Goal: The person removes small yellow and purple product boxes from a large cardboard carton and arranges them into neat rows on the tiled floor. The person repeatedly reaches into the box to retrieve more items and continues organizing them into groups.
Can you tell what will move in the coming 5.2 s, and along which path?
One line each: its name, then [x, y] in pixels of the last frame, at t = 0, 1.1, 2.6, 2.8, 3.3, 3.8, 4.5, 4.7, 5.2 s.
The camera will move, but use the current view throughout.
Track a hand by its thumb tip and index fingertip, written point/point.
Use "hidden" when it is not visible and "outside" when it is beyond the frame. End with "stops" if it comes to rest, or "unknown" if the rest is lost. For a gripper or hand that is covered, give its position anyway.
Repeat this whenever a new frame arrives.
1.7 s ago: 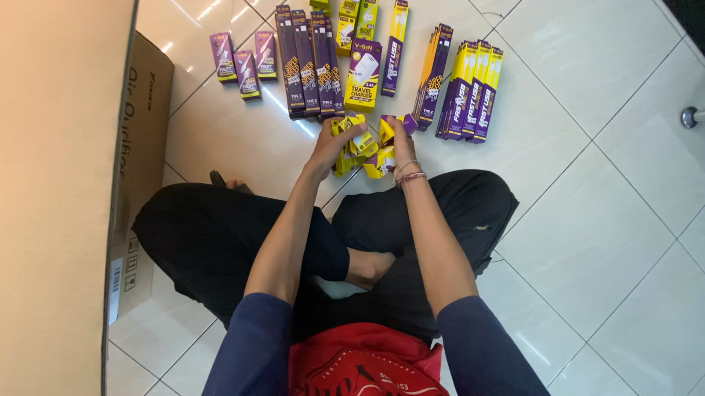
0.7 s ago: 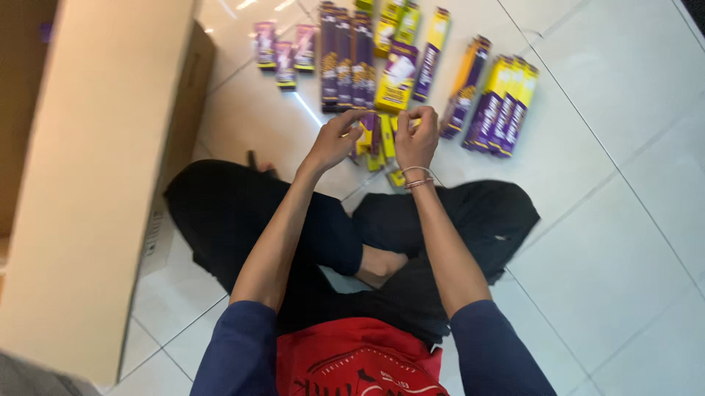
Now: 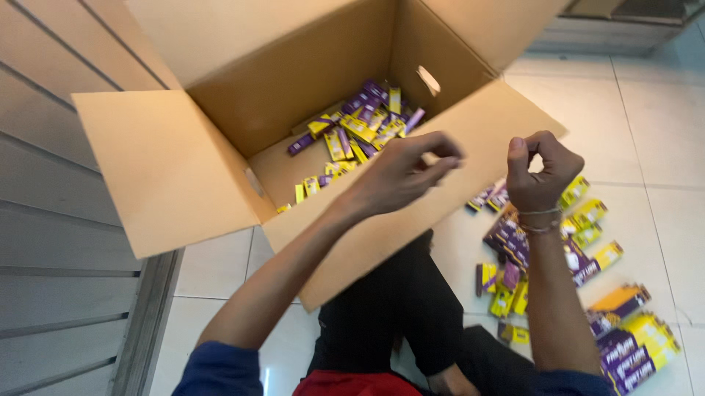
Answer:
large open cardboard carton: [319, 137] [313, 180] [261, 168] [254, 165] [309, 182] stops
small purple charger box: [474, 174] [474, 174] [474, 174] [474, 174] [474, 174] [474, 174] [474, 174] [474, 174] [448, 161]
small purple charger box: [479, 194] [479, 194] [479, 194] [479, 194] [479, 194] [479, 194] [479, 194] [479, 194] [461, 170]
left hand: [460, 167]/[460, 170] [363, 152]/[367, 149] [210, 188]/[190, 165] [206, 181]/[193, 163] [275, 137]/[266, 148] [486, 178]/[469, 178] [476, 232]/[485, 216] [465, 215]/[486, 189] [465, 197]/[468, 170]
right hand: [519, 143]/[521, 164] [375, 165]/[388, 171] [292, 126]/[294, 120] [280, 109]/[280, 111] [295, 117]/[303, 120] [504, 191]/[515, 201] [533, 259]/[537, 256] [509, 238]/[511, 231] [477, 189]/[475, 175]

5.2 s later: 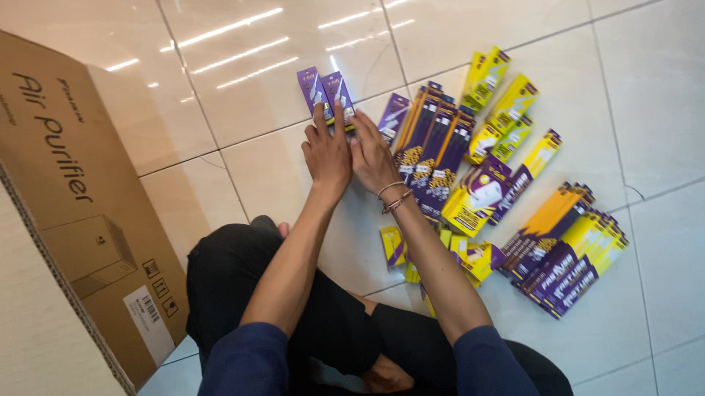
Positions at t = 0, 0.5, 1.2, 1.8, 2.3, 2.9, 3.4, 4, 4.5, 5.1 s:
small purple charger box: [314, 92] [299, 109] [286, 108] [283, 107] [283, 116] stops
small purple charger box: [338, 99] [320, 101] [312, 102] [305, 101] stops
small purple charger box: [392, 118] [392, 118] [350, 83] [327, 96] stops
bunch of long dark purple cable boxes: [432, 148] [432, 148] [432, 148] [432, 148] [432, 148] [440, 143] [398, 117] [365, 78] [370, 87] [370, 87]
left hand: [351, 147]/[338, 107] [330, 163]/[324, 139] [335, 164]/[324, 143] [323, 161]/[314, 136] [364, 165]/[351, 118] [420, 170]/[416, 137] [387, 153]/[373, 119] [377, 138]/[364, 96] [504, 91]/[503, 66] [516, 106]/[511, 76]
right hand: [353, 144]/[346, 121] [338, 133]/[321, 104] [342, 118]/[322, 93] [325, 119]/[322, 88] [363, 123]/[361, 94] [431, 182]/[462, 154] [407, 148]/[434, 117] [387, 96]/[408, 61] [493, 104]/[506, 81] [540, 137]/[554, 118]

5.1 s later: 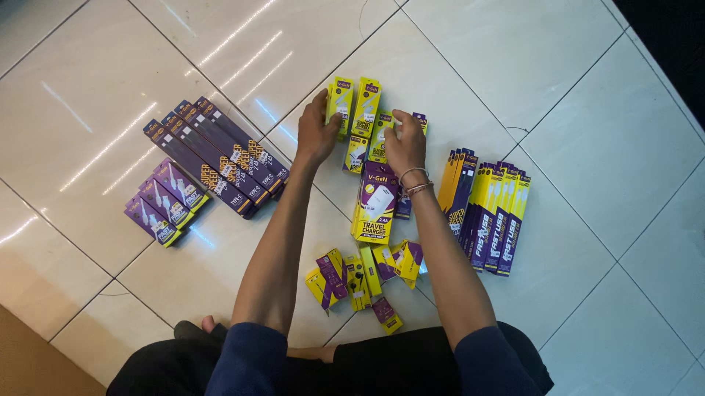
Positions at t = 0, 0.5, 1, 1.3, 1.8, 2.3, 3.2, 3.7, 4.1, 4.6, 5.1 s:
bunch of yellow cable boxes: [354, 107] [344, 102] [326, 95] [296, 97] [194, 234] [208, 248] [200, 253] stops
small yellow and purple box: [356, 154] [356, 154] [356, 154] [356, 154] [356, 154] [356, 154] [356, 154] [356, 154] [315, 195] [272, 257] [277, 259]
left hand: [344, 115]/[329, 90] [337, 106]/[322, 87] [315, 100]/[299, 83] [277, 125]/[255, 101] [186, 279]/[159, 267] [200, 278]/[180, 267] [260, 231]/[251, 241] [361, 183]/[368, 132] [322, 230]/[304, 188] [270, 301]/[258, 265] [314, 325]/[326, 287]
right hand: [385, 128]/[390, 105] [343, 112]/[358, 102] [324, 110]/[341, 88] [302, 129]/[314, 92] [213, 269]/[204, 230] [206, 272]/[209, 244] [293, 218]/[292, 208] [397, 163]/[395, 155] [331, 207]/[330, 188] [272, 284]/[259, 267] [324, 312]/[317, 280]

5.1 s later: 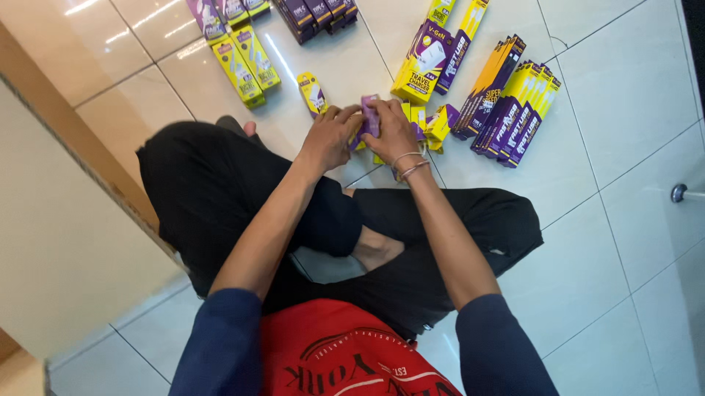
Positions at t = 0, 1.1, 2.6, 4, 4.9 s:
small yellow and purple box: [356, 139] [300, 114] [316, 127] [310, 122] [310, 121]
small yellow and purple box: [370, 116] [351, 95] [336, 99] stops
small yellow and purple box: [408, 171] [408, 171] [408, 171] [333, 117] [322, 107]
left hand: [347, 157]/[371, 119] [315, 145]/[289, 113] [399, 191]/[418, 150] [314, 126]/[303, 112] [312, 130]/[297, 111]
right hand: [362, 142]/[366, 107] [333, 116]/[351, 73] [425, 167]/[425, 158] [340, 107]/[349, 101] [325, 126]/[335, 116]

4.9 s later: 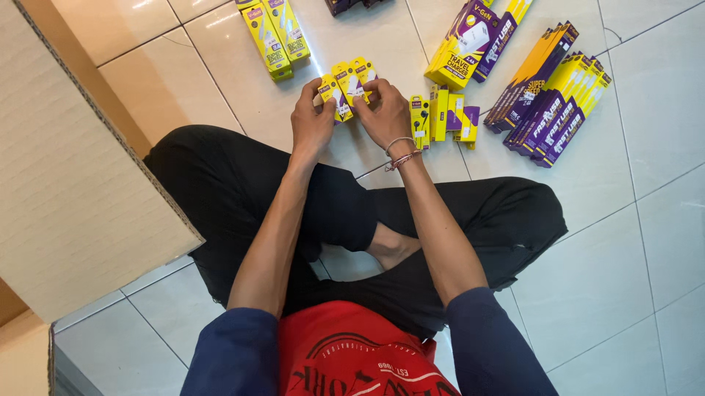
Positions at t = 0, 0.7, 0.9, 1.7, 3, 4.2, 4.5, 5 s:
small yellow and purple box: [348, 84] [348, 84] [348, 84] [347, 90] [300, 98] [306, 101] stops
small yellow and purple box: [334, 98] [350, 104] [350, 104] [337, 101] [285, 111] [289, 115] stops
small yellow and purple box: [365, 75] [389, 86] [389, 86] hidden [319, 91] [327, 98] stops
small yellow and purple box: [348, 84] [370, 93] [370, 93] [355, 89] [300, 98] [306, 101] stops
small yellow and purple box: hidden hidden [469, 139] [374, 79] [319, 91] [327, 98] stops
left hand: [335, 107]/[322, 85] [472, 142]/[506, 119] [497, 131]/[504, 130] [360, 113]/[318, 77] [279, 111]/[291, 112] [263, 52]/[253, 40] [268, 55]/[260, 54] [269, 54]/[256, 53]
right hand: [350, 103]/[362, 94] [490, 150]/[480, 142] [489, 142]/[485, 148] [370, 79]/[382, 63] [301, 91]/[322, 62] [280, 51]/[282, 22] [278, 45]/[286, 35] [274, 36]/[291, 34]

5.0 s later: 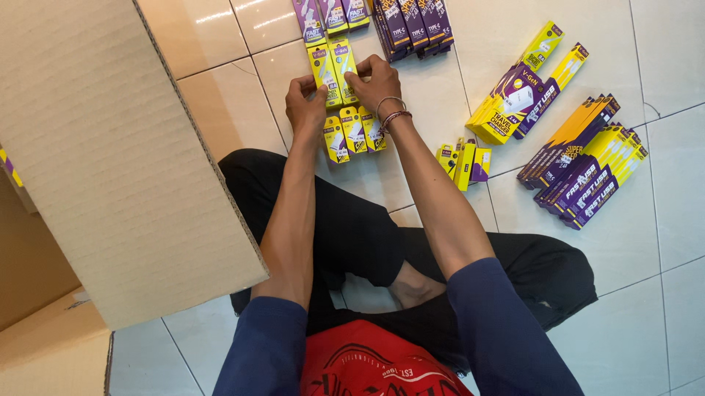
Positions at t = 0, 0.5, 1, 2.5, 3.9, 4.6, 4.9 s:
small yellow and purple box: [480, 164] [480, 164] [480, 164] [480, 164] [444, 140] [317, 136] [301, 137]
bunch of slim yellow earphone boxes: [456, 163] [456, 163] [459, 166] [401, 132] stops
left hand: [327, 85]/[315, 81] [337, 71]/[333, 90] [460, 197]/[459, 150] [412, 185]/[396, 144] [443, 155]/[440, 132] [318, 142]/[315, 128] [304, 137]/[294, 125]
right hand: [336, 70]/[351, 69] [382, 73]/[378, 84] [482, 175]/[481, 173] [399, 137]/[415, 123] [449, 152]/[450, 135] [330, 154]/[323, 136] [328, 151]/[302, 139]

